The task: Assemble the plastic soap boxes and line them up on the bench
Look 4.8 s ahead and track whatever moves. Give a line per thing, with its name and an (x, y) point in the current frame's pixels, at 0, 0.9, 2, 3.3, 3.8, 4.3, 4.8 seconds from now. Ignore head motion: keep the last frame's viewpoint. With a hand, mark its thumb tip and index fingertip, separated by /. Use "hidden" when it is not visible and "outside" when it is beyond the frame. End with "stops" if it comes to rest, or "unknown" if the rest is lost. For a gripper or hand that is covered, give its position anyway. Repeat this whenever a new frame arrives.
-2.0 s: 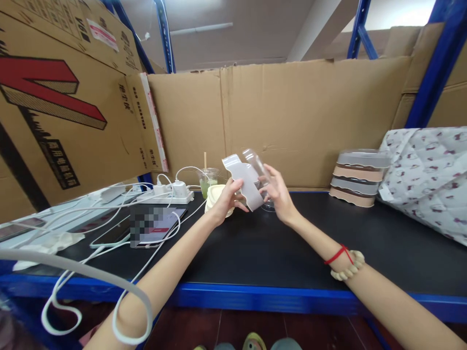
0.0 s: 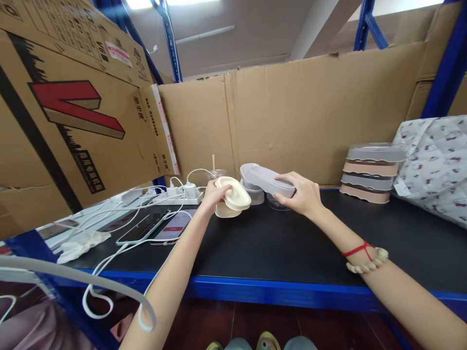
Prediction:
gray slotted soap tray: (266, 181) (267, 165) (262, 216) stops
gray slotted soap tray: (375, 156) (375, 156) (375, 156) (375, 156) (375, 156) (324, 178) (271, 201)
clear plastic lid: (377, 148) (377, 148) (377, 148) (377, 148) (377, 148) (324, 171) (271, 194)
left hand: (233, 189)/(223, 180) (228, 182)/(231, 176) (249, 199)/(248, 192) (249, 189)/(250, 192) (250, 187)/(251, 191) (250, 189)/(252, 191) (272, 216)/(263, 175)
right hand: (270, 194)/(272, 181) (261, 175)/(269, 168) (290, 189)/(292, 181) (340, 173)/(349, 154) (421, 154)/(412, 157) unknown

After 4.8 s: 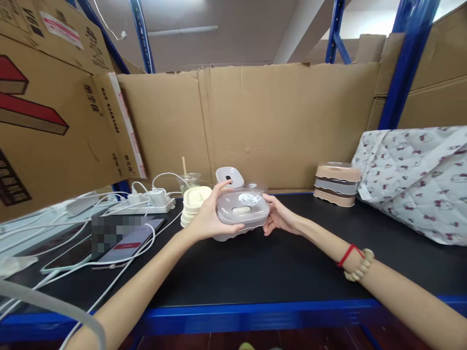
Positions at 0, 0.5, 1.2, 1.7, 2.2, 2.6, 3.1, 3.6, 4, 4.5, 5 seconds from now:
gray slotted soap tray: (242, 210) (246, 212) (219, 181) (232, 200) (194, 172) (200, 190) stops
clear plastic lid: (243, 202) (247, 194) (265, 183) (257, 192) (256, 187) stops
cream soap box base: hidden hidden (230, 192) (250, 251) (248, 244) (247, 206) (236, 195) (240, 203) (236, 206) stops
pink slotted soap tray: (338, 174) (338, 174) (338, 174) (338, 174) (338, 174) (338, 174) (338, 174) (338, 174) (338, 174) (335, 178) (294, 212)
clear plastic lid: (339, 166) (339, 166) (339, 166) (339, 166) (339, 166) (339, 166) (339, 166) (339, 166) (339, 166) (334, 171) (293, 205)
left hand: (243, 227)/(235, 181) (243, 212)/(228, 182) (215, 185)/(201, 174) (238, 209)/(227, 192) (208, 185)/(193, 176) (212, 194)/(203, 184) (238, 223)/(239, 198) (238, 222)/(239, 211) (237, 215)/(241, 214) (233, 210)/(237, 210) (229, 207)/(232, 208)
right hand: (259, 194)/(250, 213) (263, 194)/(254, 193) (274, 180)/(269, 175) (253, 206)/(253, 199) (242, 227)/(243, 222) (249, 204)/(250, 197) (243, 217)/(241, 195) (308, 179)/(313, 165) (332, 184)/(345, 166) (322, 183)/(338, 171) (291, 201)/(301, 200)

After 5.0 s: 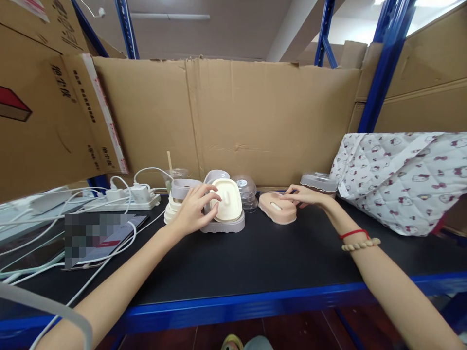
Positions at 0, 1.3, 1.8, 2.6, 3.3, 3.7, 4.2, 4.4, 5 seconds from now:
pink slotted soap tray: (278, 208) (270, 204) (281, 209) (283, 207) (258, 179) (236, 177) (224, 186) (224, 187) (234, 190)
clear plastic lid: (278, 201) (269, 197) (275, 200) (252, 177) (287, 218) stops
cream soap box base: hidden hidden hidden hidden (246, 169) (191, 151) (194, 165) (204, 170) (211, 171)
left hand: (216, 203)/(219, 204) (222, 210)/(227, 201) (264, 228)/(266, 206) (261, 184)/(245, 167) (256, 166)/(256, 167) (180, 138)/(192, 142) (200, 166)/(190, 160) (213, 176)/(201, 163) (224, 184)/(223, 171)
right hand: (277, 198)/(287, 197) (259, 202)/(268, 186) (265, 207)/(275, 195) (266, 203)/(273, 194) (259, 171)/(250, 165) (241, 185)/(247, 171) (234, 199)/(239, 185) (235, 196)/(241, 183) (238, 198)/(245, 187)

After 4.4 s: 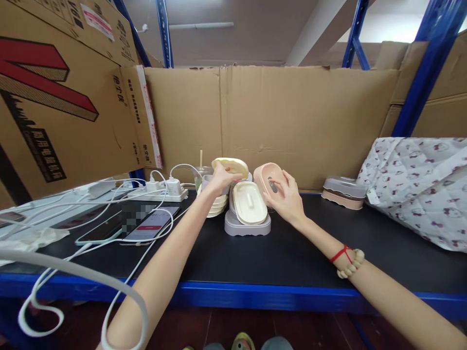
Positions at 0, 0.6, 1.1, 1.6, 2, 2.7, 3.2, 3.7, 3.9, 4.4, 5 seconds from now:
pink slotted soap tray: (271, 183) (274, 187) (285, 186) (319, 201) (331, 204) stops
cream soap box base: (231, 168) (238, 170) (258, 179) stops
gray slotted soap tray: (344, 189) (344, 189) (344, 189) (344, 189) (344, 189) (316, 178) (293, 198) (293, 198) (293, 199) (293, 179) (286, 187)
clear plastic lid: (345, 182) (345, 182) (345, 182) (345, 182) (345, 182) (316, 172) (296, 179) (315, 195) (314, 195) (312, 195) (310, 195)
cream soap box base: hidden hidden hidden hidden hidden hidden hidden hidden hidden (293, 186) (279, 179)
left hand: (242, 174)/(230, 161) (251, 183)/(250, 171) (267, 202)/(257, 182) (265, 197)/(265, 186) (295, 235)/(304, 232) (296, 233)/(303, 231) (288, 222)/(292, 203) (282, 224)/(296, 209) (289, 222)/(294, 210) (286, 192)/(276, 186) (289, 189)/(273, 186)
right hand: (262, 194)/(267, 182) (263, 197)/(269, 187) (273, 190)/(279, 183) (304, 190)/(307, 193) (334, 192)/(340, 180) (311, 181)/(320, 171) (292, 185)/(296, 175) (300, 188)/(301, 190) (287, 198)/(285, 186) (288, 190)/(282, 179) (287, 199)/(276, 181)

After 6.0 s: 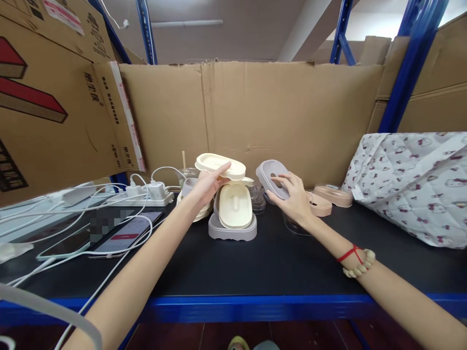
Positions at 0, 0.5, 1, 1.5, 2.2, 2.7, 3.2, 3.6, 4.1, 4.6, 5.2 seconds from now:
cream soap box base: (236, 206) (236, 206) (236, 206) (236, 206) hidden hidden (301, 339) (234, 171) (231, 175) stops
gray slotted soap tray: (274, 180) (269, 183) (261, 164) (232, 183) stops
cream soap box base: (220, 166) (222, 170) (215, 174) (239, 195) stops
pink slotted soap tray: (333, 197) (333, 197) (333, 197) (333, 197) (333, 197) (333, 197) (333, 197) (333, 197) (331, 195) (335, 186) (246, 175)
clear plastic lid: (334, 191) (334, 191) (334, 191) (334, 191) (334, 191) (334, 191) (334, 191) (334, 191) (331, 190) (336, 181) (278, 169)
left hand: (231, 165)/(229, 162) (231, 169)/(230, 170) (233, 172)/(231, 170) (236, 177)/(240, 190) (258, 203)/(264, 192) unknown
right hand: (266, 192)/(268, 183) (262, 195)/(264, 186) (259, 167)/(260, 167) (252, 160)/(247, 164) (260, 194)/(257, 190) (264, 191)/(260, 186) (285, 181)/(282, 174) (328, 188)/(327, 184) (322, 196)/(330, 192) (320, 180)/(339, 176) (288, 169)/(268, 168)

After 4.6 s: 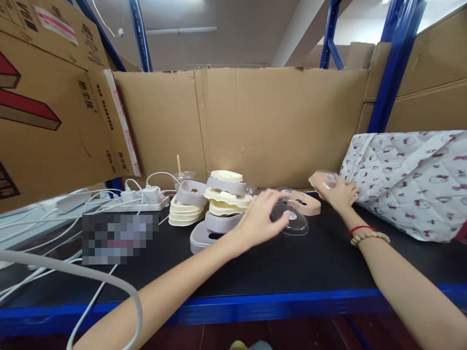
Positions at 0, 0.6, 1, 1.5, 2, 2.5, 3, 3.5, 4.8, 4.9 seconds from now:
pink slotted soap tray: (326, 186) (237, 177) (224, 169) (243, 172) (267, 173) (274, 184) (271, 178) (267, 184) (179, 156) (177, 159)
clear plastic lid: (328, 180) (272, 170) (275, 196) hidden hidden hidden (268, 199) (268, 199) (268, 199) hidden
cream soap box base: hidden hidden (222, 178) (241, 169) (247, 180) (236, 157) (231, 172) stops
left hand: (287, 213)/(290, 201) (247, 159)/(250, 161) (220, 148)/(230, 147) (268, 171)/(255, 158) (249, 156)/(252, 164) (230, 154)/(226, 148) (228, 157)/(216, 149) (256, 253)/(267, 245) (181, 162)/(188, 164) (181, 162)/(187, 166)
right hand: (314, 180)/(331, 176) (280, 170)/(262, 169) (266, 195)/(271, 191) (253, 204)/(259, 166) (284, 179)/(257, 173) (264, 190)/(274, 180) (264, 186)/(269, 179) (263, 196)/(271, 185) (237, 181)/(238, 183) (237, 188)/(238, 187)

